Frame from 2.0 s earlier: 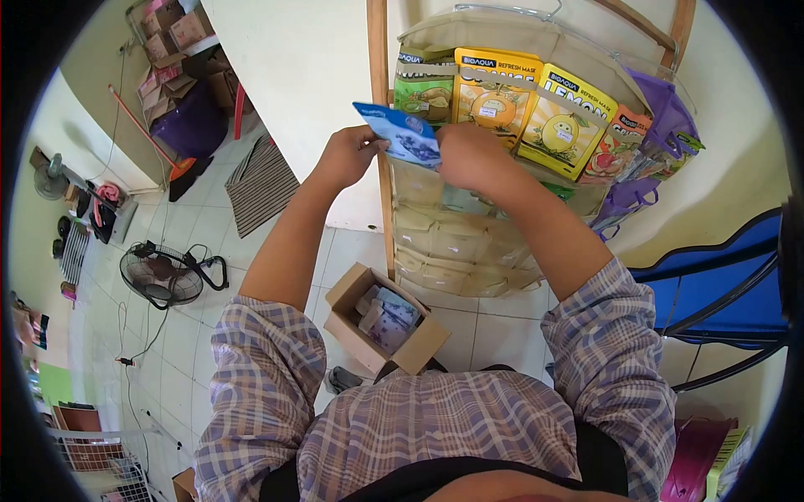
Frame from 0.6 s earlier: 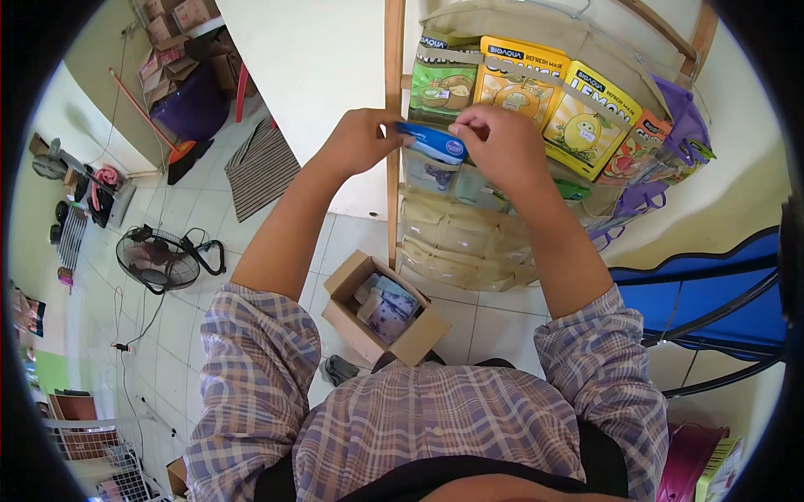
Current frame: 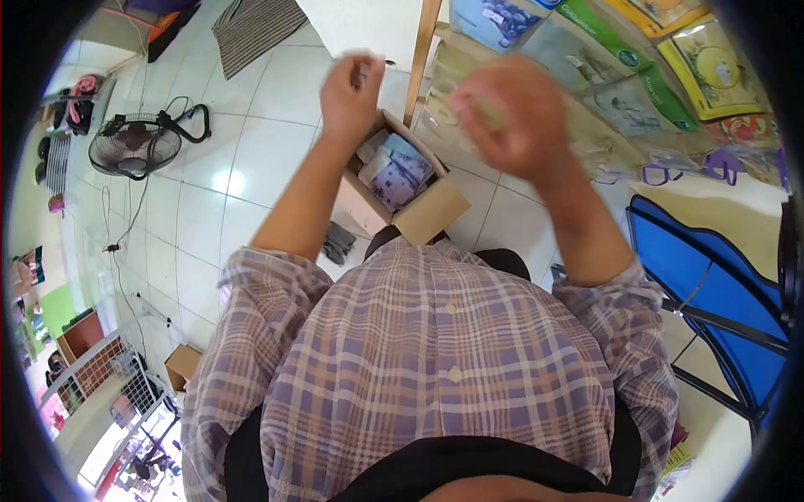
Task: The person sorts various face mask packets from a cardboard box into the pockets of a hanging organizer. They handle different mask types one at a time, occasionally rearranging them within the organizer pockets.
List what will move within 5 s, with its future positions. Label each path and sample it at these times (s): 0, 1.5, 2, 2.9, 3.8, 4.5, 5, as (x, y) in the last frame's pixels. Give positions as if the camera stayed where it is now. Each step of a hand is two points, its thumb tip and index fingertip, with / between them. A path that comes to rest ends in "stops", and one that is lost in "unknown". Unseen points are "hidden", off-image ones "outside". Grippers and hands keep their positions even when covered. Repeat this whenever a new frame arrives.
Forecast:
open cardboard box: (400, 179) (406, 182) (460, 209) (450, 219) stops
stack of lavender mask packets: (398, 181) (398, 181) (398, 181) (479, 216) (461, 223) (474, 173) (512, 234)
left hand: (381, 71)/(374, 67) (411, 227)/(416, 235) (419, 214)/(405, 209) (434, 245)/(427, 242) (429, 234)/(429, 222) (450, 175)/(450, 154) (500, 184)/(507, 128)
right hand: (459, 103)/(466, 89) (460, 223)/(464, 201) (504, 235)/(509, 219) (475, 225)/(473, 213) (467, 236)/(464, 231) (484, 199)/(502, 156) (495, 240)/(495, 202)

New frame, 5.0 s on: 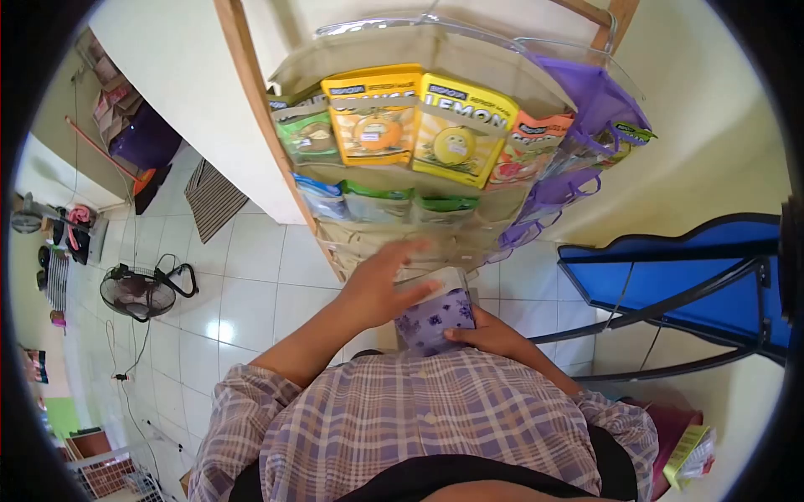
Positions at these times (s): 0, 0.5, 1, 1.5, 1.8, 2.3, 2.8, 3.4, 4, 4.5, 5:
stack of lavender mask packets: (433, 314) (416, 314) (443, 286) (461, 278) (431, 262) (430, 275) (422, 283) (423, 286) (424, 285) (418, 282) (426, 278)
left hand: (428, 285)/(421, 242) (409, 322)/(404, 289) (412, 311)/(415, 300) (417, 303)/(421, 302) (395, 244)/(399, 257) (395, 262)/(398, 274) (391, 241)/(398, 235) (394, 233)/(411, 234) (385, 254)/(387, 270) (380, 245)/(398, 252) (384, 249)/(398, 263)
right hand: (445, 329)/(441, 302) (422, 330)/(412, 314) (436, 298)/(432, 283) (469, 284)/(444, 283) (461, 255)/(426, 266) (469, 246)/(452, 248) (465, 242)/(451, 224) (457, 238)/(430, 228) (474, 252)/(443, 255) (466, 245)/(430, 261) (478, 248)/(444, 258)

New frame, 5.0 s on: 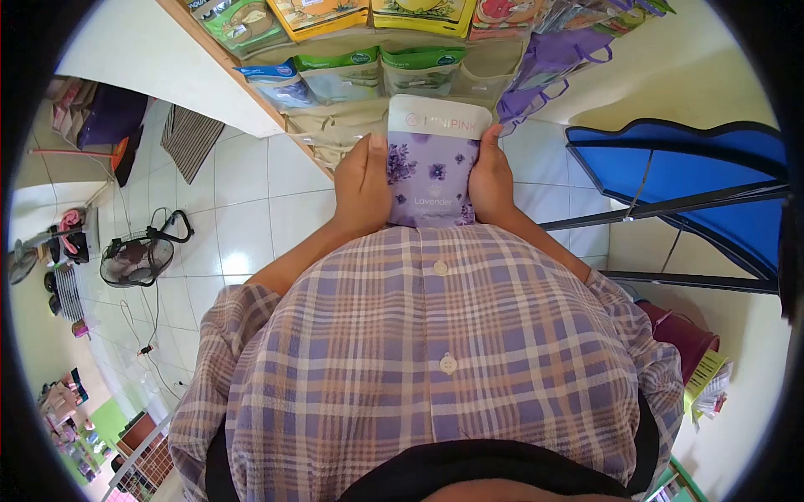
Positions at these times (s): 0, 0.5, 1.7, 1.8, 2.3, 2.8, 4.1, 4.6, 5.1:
stack of lavender mask packets: (435, 162) (431, 142) (442, 160) (438, 161) (433, 160) (411, 128) (366, 90) (357, 93) (364, 95)
left hand: (375, 132)/(396, 148) (377, 127)/(406, 142) (402, 129)/(421, 130) (396, 128)/(416, 118) (384, 127)/(399, 146) (362, 99)/(380, 106) (326, 84)/(335, 90) (316, 86)/(329, 93) (328, 94)/(331, 97)
right hand: (498, 121)/(454, 139) (494, 116)/(443, 129) (491, 132)/(460, 127) (488, 129)/(449, 128) (483, 126)/(447, 126) (454, 92)/(425, 94) (400, 74)/(393, 79) (389, 91)/(386, 81) (393, 98)/(399, 93)

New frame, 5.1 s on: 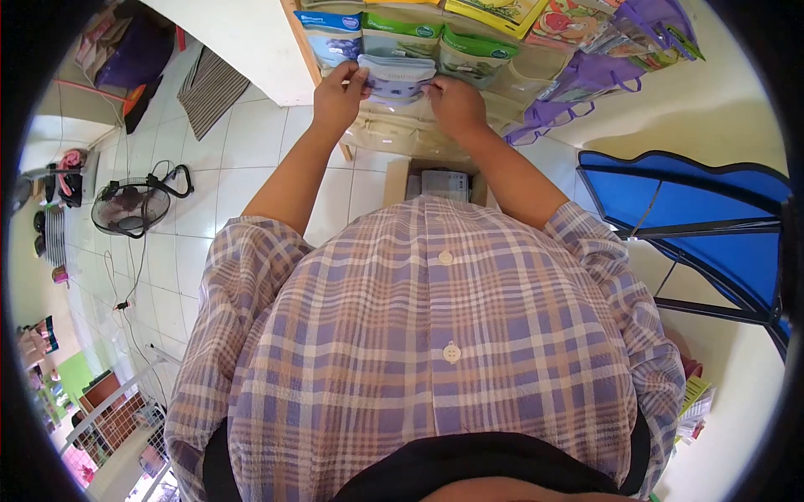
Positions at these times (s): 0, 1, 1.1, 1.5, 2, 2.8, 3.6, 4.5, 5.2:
stack of lavender mask packets: (397, 79) (396, 93) (394, 95) (398, 91) (393, 92) (396, 104) (395, 108) (405, 93) (405, 93)
stack of pale blue blueberry mask packets: (445, 184) (445, 184) (445, 184) (445, 184) (445, 184) (445, 184) (445, 184) (445, 184) (444, 207)
left hand: (363, 71)/(364, 75) (374, 86)/(370, 80) (373, 83)/(367, 77) (376, 77)/(375, 74) (384, 77)/(380, 74) (393, 99)/(390, 77) (392, 118)/(386, 79) (388, 194)/(394, 174) (400, 264)/(399, 256)
right hand: (424, 88)/(430, 85) (424, 93)/(425, 87) (422, 87)/(425, 81) (424, 89)/(428, 81) (409, 102)/(406, 97) (414, 100)/(411, 100) (405, 106)/(405, 107) (464, 195)/(470, 196) (441, 232)/(432, 229)

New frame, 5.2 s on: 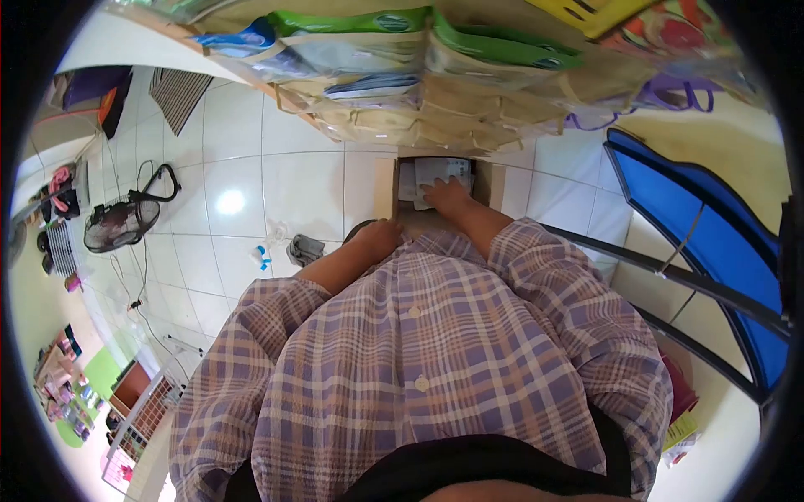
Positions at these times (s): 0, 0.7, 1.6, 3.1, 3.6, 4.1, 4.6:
stack of pale blue blueberry mask packets: (442, 177) (442, 191) (443, 202) (467, 205) (462, 170) (438, 139) (466, 173)
left hand: (397, 243)/(396, 233) (426, 221)/(420, 216) (439, 208)/(444, 207) (430, 216)/(430, 218) (450, 166)/(471, 155) (426, 156)/(414, 133) (448, 204)/(445, 165)
right hand: (440, 205)/(430, 201) (450, 210)/(448, 201) (442, 229)/(457, 191) (474, 202)/(458, 202) (487, 170)/(456, 160) (476, 154)/(462, 135) (487, 208)/(468, 161)

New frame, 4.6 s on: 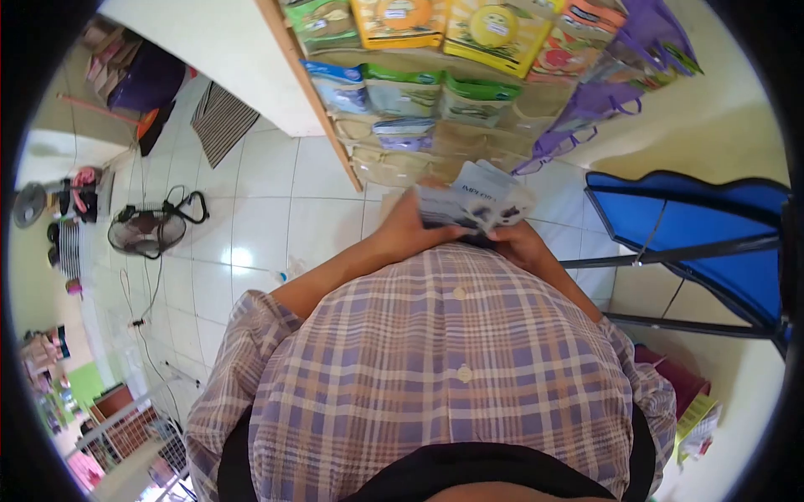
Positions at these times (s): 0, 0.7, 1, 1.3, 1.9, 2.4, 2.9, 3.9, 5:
stack of pale blue blueberry mask packets: (471, 207) (492, 197) (506, 202) (508, 201) (502, 202) (494, 179) (466, 198) (441, 205) (470, 185)
left hand: (458, 228)/(454, 201) (466, 194)/(464, 192) (476, 223)/(465, 223) (468, 220)/(457, 219) (477, 175)/(470, 163) (482, 218)/(483, 216) (427, 183)/(434, 130) (433, 193)/(430, 187) (439, 139)/(464, 152)
right hand: (489, 231)/(472, 198) (496, 200)/(484, 190) (507, 207)/(495, 193) (501, 212)/(501, 195) (511, 191)/(499, 186) (511, 206)/(506, 180) (500, 226)/(495, 199) (472, 176)/(457, 171) (504, 173)/(484, 161)

